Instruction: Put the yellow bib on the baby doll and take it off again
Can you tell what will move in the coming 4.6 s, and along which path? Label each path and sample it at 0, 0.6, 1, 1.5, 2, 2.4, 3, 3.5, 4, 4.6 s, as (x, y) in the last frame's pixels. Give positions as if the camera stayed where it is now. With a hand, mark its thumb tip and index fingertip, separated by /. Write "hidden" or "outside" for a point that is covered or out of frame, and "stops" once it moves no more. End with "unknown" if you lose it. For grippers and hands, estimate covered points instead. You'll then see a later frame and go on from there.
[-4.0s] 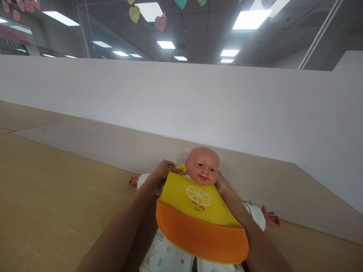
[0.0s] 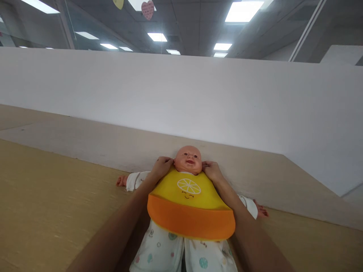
yellow bib with orange pocket: (190, 202) (190, 201) (190, 201) (190, 199) (187, 196) (188, 188) stops
left hand: (173, 161)/(173, 169) (172, 163)/(172, 169) (172, 164)/(172, 170) (172, 164)/(174, 167) (169, 173)/(168, 168) (169, 165)/(168, 165) (165, 170)/(167, 166) (146, 179)/(152, 172) (135, 185)/(143, 179) (138, 183)/(142, 177)
right hand: (202, 169)/(196, 167) (201, 170)/(197, 168) (202, 169)/(197, 168) (202, 168)/(199, 170) (214, 190)/(211, 183) (211, 180)/(210, 174) (211, 183)/(209, 181) (239, 201)/(233, 191) (241, 213)/(234, 201) (242, 212)/(240, 204)

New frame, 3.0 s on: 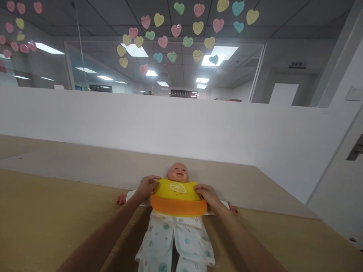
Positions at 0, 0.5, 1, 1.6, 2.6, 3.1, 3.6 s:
left hand: (159, 184)/(161, 181) (144, 192)/(148, 187) (134, 200)/(140, 194) (136, 197)/(139, 193) (132, 264)/(145, 238) (133, 252)/(140, 239) (129, 262)/(131, 265)
right hand: (195, 191)/(194, 190) (216, 203)/(213, 196) (219, 214)/(214, 206) (220, 213)/(220, 208) (211, 266)/(214, 235) (208, 252)/(209, 230) outside/(214, 257)

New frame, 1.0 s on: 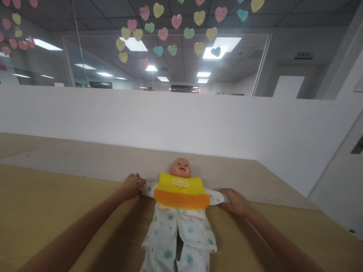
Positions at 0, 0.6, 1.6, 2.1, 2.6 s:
left hand: (138, 193)/(144, 188) (141, 190)/(143, 186) (140, 250)/(150, 227) (140, 240)/(146, 228) (137, 248)/(139, 251)
right hand: (221, 205)/(216, 198) (222, 205)/(222, 200) (213, 252)/(217, 224) (210, 239)/(212, 220) (214, 264)/(216, 243)

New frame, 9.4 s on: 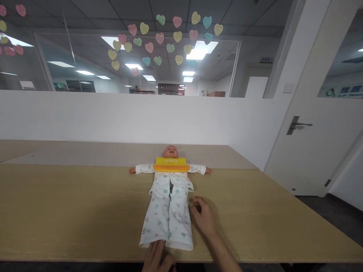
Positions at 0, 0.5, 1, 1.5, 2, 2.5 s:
right hand: (195, 209)/(192, 205) (195, 209)/(191, 205) (196, 200)/(193, 198) (192, 160)/(192, 158) (182, 153)/(179, 156) (181, 154)/(178, 154)

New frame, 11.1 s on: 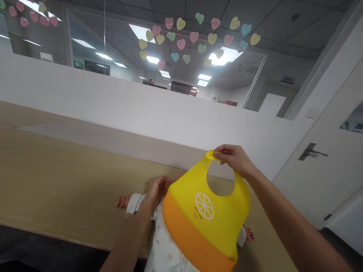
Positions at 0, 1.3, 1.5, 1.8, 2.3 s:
yellow bib with orange pocket: (205, 212) (256, 204) (259, 212) stops
right hand: (212, 155)/(213, 155) (276, 182)/(276, 183) (283, 199)/(282, 198) (299, 219)/(301, 217) (295, 233)/(293, 231)

